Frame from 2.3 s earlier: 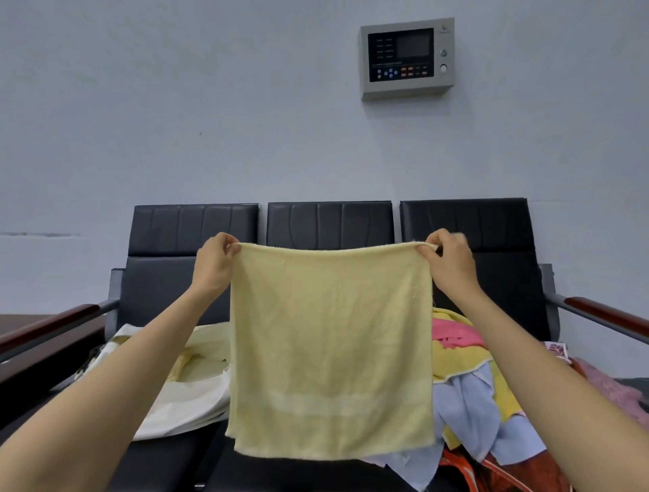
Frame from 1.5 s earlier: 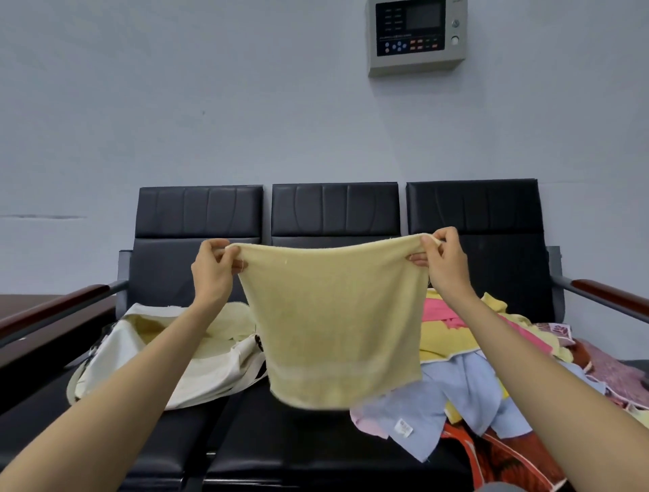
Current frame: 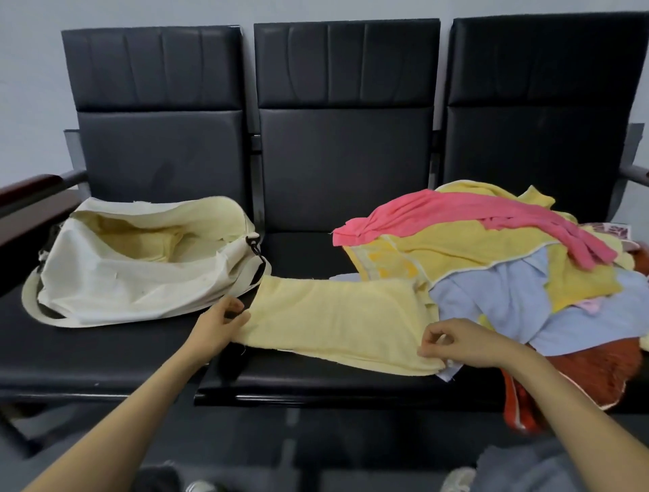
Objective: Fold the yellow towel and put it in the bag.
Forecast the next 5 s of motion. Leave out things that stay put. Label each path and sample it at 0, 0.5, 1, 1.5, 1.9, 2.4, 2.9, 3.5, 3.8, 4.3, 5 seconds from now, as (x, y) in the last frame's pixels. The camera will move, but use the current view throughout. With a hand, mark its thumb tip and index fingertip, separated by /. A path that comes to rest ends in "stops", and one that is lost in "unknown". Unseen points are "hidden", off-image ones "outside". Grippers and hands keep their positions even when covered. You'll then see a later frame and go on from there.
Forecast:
pale yellow towel: (339, 323) (347, 324) (348, 321) (344, 321) (333, 322) (312, 322) (357, 329) (356, 327) (356, 326) (347, 296) (346, 278)
left hand: (251, 313)/(246, 309) (298, 303)/(296, 289) (286, 297)/(281, 284) (271, 302)/(253, 313) (272, 305)/(262, 305) (228, 290)/(224, 287) (352, 291)/(358, 268) (320, 319)/(302, 303) (325, 321)/(307, 325) (319, 283)/(302, 260) (313, 290)/(310, 250)
right hand: (415, 352)/(428, 356) (403, 297)/(421, 301) (437, 296)/(443, 269) (419, 313)/(436, 297) (367, 320)/(360, 306) (313, 343)/(297, 328) (385, 302)/(379, 307) (384, 317)/(402, 301) (367, 321)/(395, 316) (371, 282)/(393, 251) (382, 288)/(379, 251)

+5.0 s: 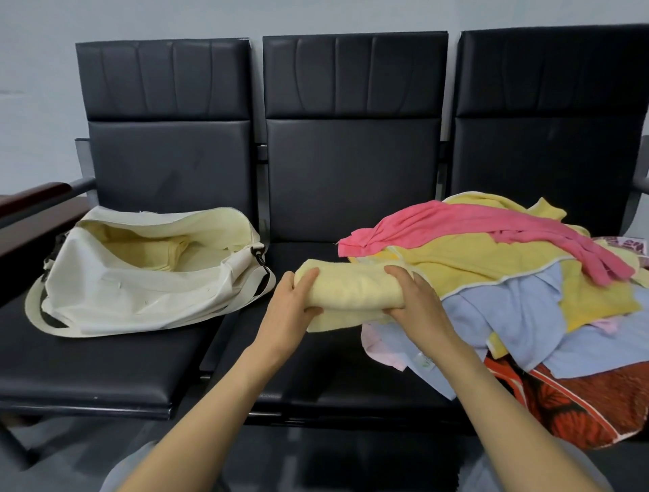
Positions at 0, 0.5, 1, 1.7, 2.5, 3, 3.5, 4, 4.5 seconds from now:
pale yellow towel: (352, 292) (344, 297) (319, 300) (186, 238) (140, 247) (122, 269) (127, 283) stops
white shoulder bag: (152, 274) (152, 274) (152, 274) (152, 274) (152, 274) (153, 286) (170, 286) stops
left hand: (317, 304)/(315, 263) (312, 300)/(305, 282) (287, 306)/(290, 297) (157, 237)/(144, 229) (104, 252)/(103, 253) (75, 267)/(72, 257) (105, 286)/(111, 288) (116, 275)/(120, 276) (298, 253)/(299, 242)
right hand: (389, 303)/(386, 265) (375, 301)/(382, 274) (349, 294)/(348, 283) (207, 234)/(218, 220) (164, 252)/(174, 255) (134, 288)/(145, 286) (139, 273)/(140, 263) (139, 273)/(145, 275) (367, 255)/(371, 237)

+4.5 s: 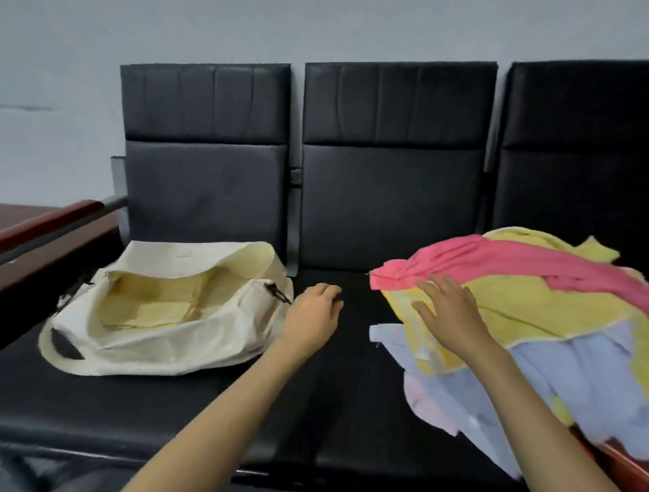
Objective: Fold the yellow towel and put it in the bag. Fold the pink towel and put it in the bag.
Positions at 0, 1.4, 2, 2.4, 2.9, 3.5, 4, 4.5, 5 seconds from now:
pink towel: (507, 262) (524, 280) (481, 359) (400, 362) (397, 368) (396, 357) (397, 354) (405, 360) (465, 283)
left hand: (341, 296)/(340, 282) (487, 336)/(493, 332) (376, 367)/(390, 379) (318, 344)/(319, 347) (399, 426)/(380, 424) (410, 421)/(388, 418) (314, 350)/(331, 341) (288, 334)/(292, 336) (246, 177)/(257, 203)
right hand: (414, 301)/(416, 280) (519, 298)/(510, 300) (385, 378)/(370, 383) (410, 385)/(401, 370) (437, 412)/(435, 405) (428, 379)/(430, 385) (460, 374)/(442, 368) (525, 344)/(504, 339) outside

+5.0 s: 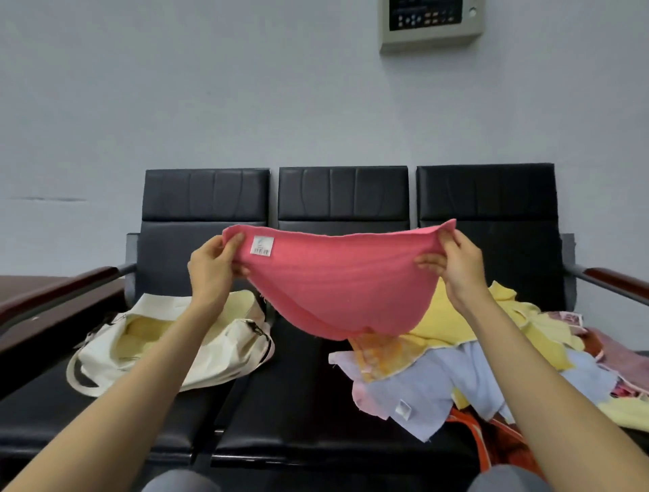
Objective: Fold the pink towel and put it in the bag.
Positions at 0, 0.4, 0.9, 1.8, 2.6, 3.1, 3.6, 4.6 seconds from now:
pink towel: (343, 279) (341, 360) (345, 289) (345, 399) (346, 396) (345, 390) (343, 285) (343, 273)
left hand: (240, 234)/(244, 246) (266, 293)/(267, 301) (256, 260)/(264, 263) (283, 388)/(265, 392) (289, 379)/(278, 378) (283, 370)/(290, 357) (273, 238)/(274, 215) (257, 210)/(258, 201)
right hand: (441, 228)/(427, 233) (406, 292)/(395, 292) (427, 254)/(415, 265) (401, 377)/(412, 382) (410, 377)/(399, 369) (415, 373)/(397, 350) (431, 254)/(421, 222) (422, 215)/(420, 202)

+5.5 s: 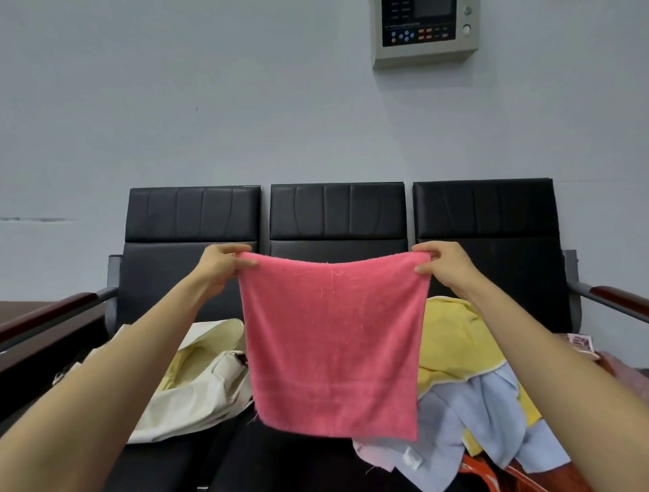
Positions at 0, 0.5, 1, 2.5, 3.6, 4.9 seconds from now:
pink towel: (335, 345) (332, 318) (342, 390) (341, 432) (359, 440) (362, 437)
left hand: (256, 266)/(250, 252) (244, 252)/(236, 254) (252, 296)/(250, 296) (277, 429)/(264, 424) (374, 437)/(377, 401) (336, 435)/(326, 433)
right hand: (415, 273)/(412, 251) (428, 249)/(428, 250) (420, 287)/(416, 290) (366, 438)/(358, 421) (384, 423)/(376, 434) (372, 433)/(386, 430)

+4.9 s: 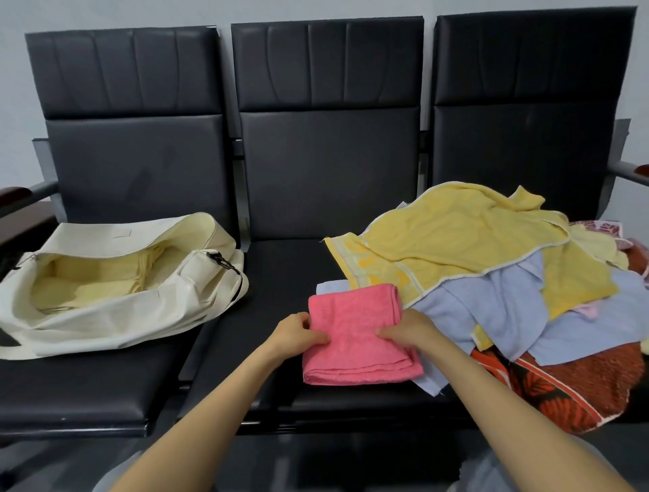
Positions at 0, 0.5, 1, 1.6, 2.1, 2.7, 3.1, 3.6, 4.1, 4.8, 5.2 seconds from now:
pink towel: (358, 336) (347, 306) (337, 288) (330, 292) (302, 286) (155, 253) (157, 264) (178, 256) (182, 258) (190, 251) (170, 251)
left hand: (329, 335)/(318, 333) (310, 292)/(313, 269) (303, 305)/(296, 260) (293, 292)/(291, 279) (269, 287)/(255, 283) (127, 269)/(132, 264) (137, 273)/(136, 263) (161, 265)/(161, 256) (151, 255)/(155, 259) (169, 250)/(156, 245) (190, 274)/(194, 279)
right hand: (370, 332)/(385, 327) (375, 279)/(369, 258) (375, 295)/(369, 258) (358, 288)/(359, 277) (339, 288)/(333, 281) (190, 241)/(183, 239) (190, 256)/(184, 249) (208, 251)/(204, 250) (208, 241)/(200, 242) (206, 226)/(212, 216) (195, 260)/(198, 264)

